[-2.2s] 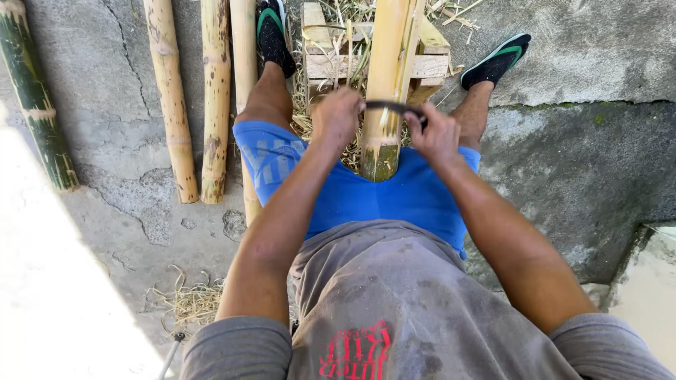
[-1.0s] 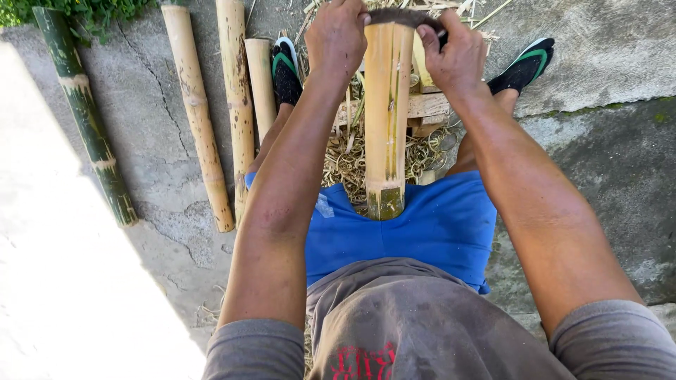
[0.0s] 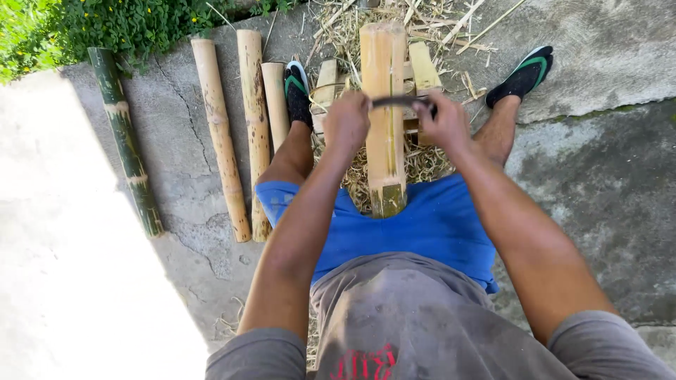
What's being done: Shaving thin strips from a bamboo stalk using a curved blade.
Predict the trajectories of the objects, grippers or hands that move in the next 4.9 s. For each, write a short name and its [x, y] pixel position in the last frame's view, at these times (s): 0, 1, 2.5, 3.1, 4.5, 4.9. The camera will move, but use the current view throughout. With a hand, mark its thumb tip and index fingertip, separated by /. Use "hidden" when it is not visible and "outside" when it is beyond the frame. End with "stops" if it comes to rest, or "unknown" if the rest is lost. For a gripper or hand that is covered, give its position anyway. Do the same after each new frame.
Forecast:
curved blade knife: [399, 100] [393, 191] [389, 192] [389, 38] [385, 65] [390, 159]
left hand: [365, 100]/[364, 112] [362, 195]/[361, 197] [363, 198]/[362, 196] [359, 34]/[352, 37] [354, 61]/[350, 62] [362, 159]/[358, 162]
right hand: [414, 102]/[425, 108] [407, 191]/[416, 188] [405, 195]/[411, 193] [401, 49]/[408, 59] unknown

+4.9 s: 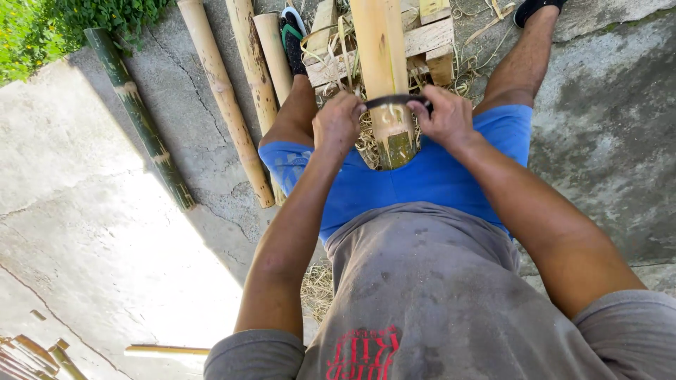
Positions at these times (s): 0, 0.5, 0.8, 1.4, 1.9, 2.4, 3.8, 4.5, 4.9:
curved blade knife: [395, 98] [399, 71] outside [395, 70] [400, 101] [377, 3] [402, 133] [397, 138] [399, 85]
left hand: [363, 102]/[360, 106] [363, 82]/[360, 84] outside [366, 69]/[356, 71] [368, 109]/[364, 111] [343, 6]/[335, 6] [373, 137]/[372, 138] [368, 142]/[367, 144] [370, 93]/[366, 94]
right hand: [408, 101]/[426, 102] [414, 75]/[421, 72] outside [412, 73]/[420, 77] [417, 106]/[424, 106] [400, 14]/[408, 14] [419, 135]/[425, 138] [417, 138]/[427, 139] [419, 92]/[427, 94]

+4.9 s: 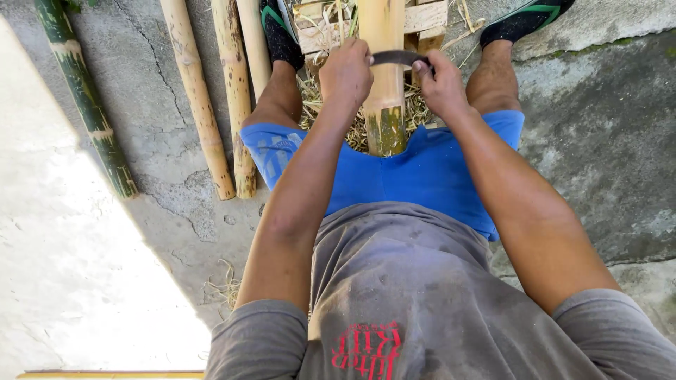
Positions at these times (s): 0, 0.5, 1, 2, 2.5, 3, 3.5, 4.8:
curved blade knife: [398, 56] [394, 96] [397, 120] [373, 56] [368, 57] [384, 104] [390, 110] [396, 108]
left hand: [370, 60]/[365, 61] [366, 102]/[362, 106] [374, 119]/[372, 120] [261, 130]/[249, 129] [283, 209]/[290, 212] [352, 113]/[343, 99] [366, 114]/[363, 114] [372, 113]/[369, 116]
right hand: [416, 67]/[423, 71] [414, 99]/[420, 101] [409, 125]/[408, 124] [401, 66]/[409, 72] [393, 49]/[399, 53] [407, 112]/[416, 114] [409, 114]/[422, 118] [413, 119]/[422, 122]

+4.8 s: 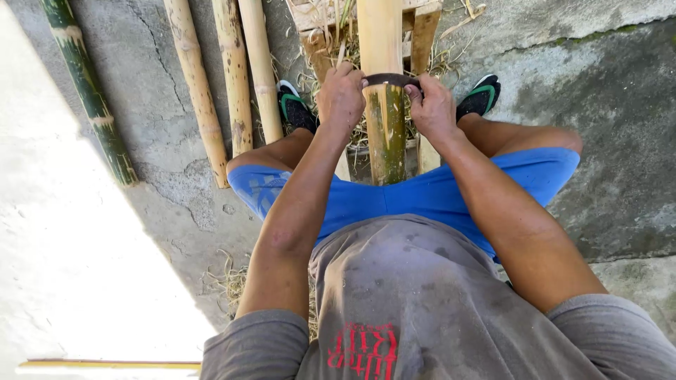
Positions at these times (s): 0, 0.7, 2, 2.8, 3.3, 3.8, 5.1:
curved blade knife: [391, 78] [390, 75] [397, 133] [383, 111] [389, 100] [388, 113] [391, 175]
left hand: [366, 83]/[363, 87] [365, 76]/[362, 82] [372, 142]/[372, 143] [356, 112]/[357, 114] [363, 105]/[361, 111] [362, 111]/[360, 117] [365, 171]/[367, 175]
right hand: [408, 91]/[418, 94] [408, 82]/[416, 86] [414, 138]/[419, 139] [400, 113]/[413, 117] [408, 105]/[419, 107] [405, 113]/[418, 118] [409, 168]/[417, 168]

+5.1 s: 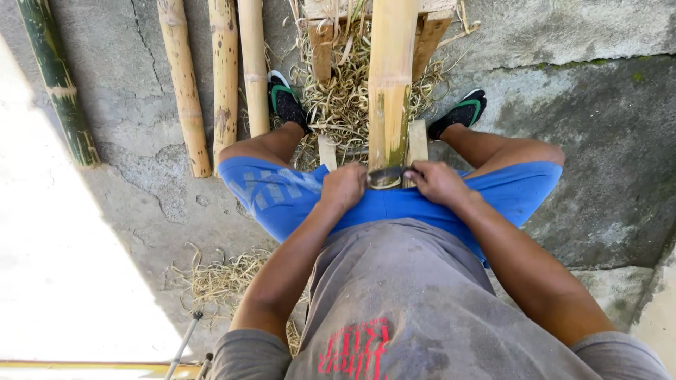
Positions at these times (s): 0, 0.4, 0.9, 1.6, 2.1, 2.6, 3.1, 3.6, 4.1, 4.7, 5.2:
curved blade knife: [389, 173] [389, 73] [389, 166] [390, 102] [391, 97] [390, 120] [400, 82] [390, 164] [398, 72] [397, 154] [402, 112]
left hand: [363, 167]/[363, 172] [364, 76]/[363, 76] [360, 165]/[363, 163] [364, 100]/[363, 106] [363, 102]/[363, 105] [366, 120]/[365, 123] [372, 84]/[368, 91] [367, 163]/[365, 163] [372, 75]/[368, 77] [372, 156]/[371, 158] [377, 114]/[373, 118]
right hand: [407, 168]/[415, 168] [406, 77]/[420, 80] [403, 163]/[414, 163] [407, 107]/[420, 112] [409, 105]/[420, 107] [408, 127]/[421, 132] [419, 89]/[430, 95] [407, 166]/[417, 168] [417, 79]/[428, 84] [415, 153]/[420, 153] [418, 114]/[426, 117]

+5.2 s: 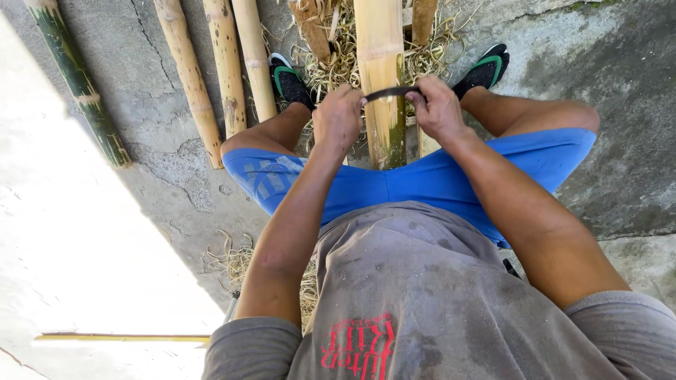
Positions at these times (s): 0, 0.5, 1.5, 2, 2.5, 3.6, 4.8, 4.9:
curved blade knife: [392, 91] [394, 146] [394, 69] [387, 65] [397, 158] [431, 24] [383, 25] [382, 38]
left hand: [363, 97]/[360, 101] [365, 148]/[363, 152] [364, 77]/[360, 83] [363, 75]/[358, 78] [374, 161]/[370, 164] [394, 107]/[352, 86] [352, 28]/[350, 30] [353, 36]/[351, 37]
right hand: [409, 91]/[419, 93] [410, 147]/[416, 147] [411, 72]/[420, 75] [406, 66]/[413, 69] [413, 157]/[416, 153] [445, 64]/[440, 73] [400, 35]/[412, 40] [401, 40]/[415, 46]

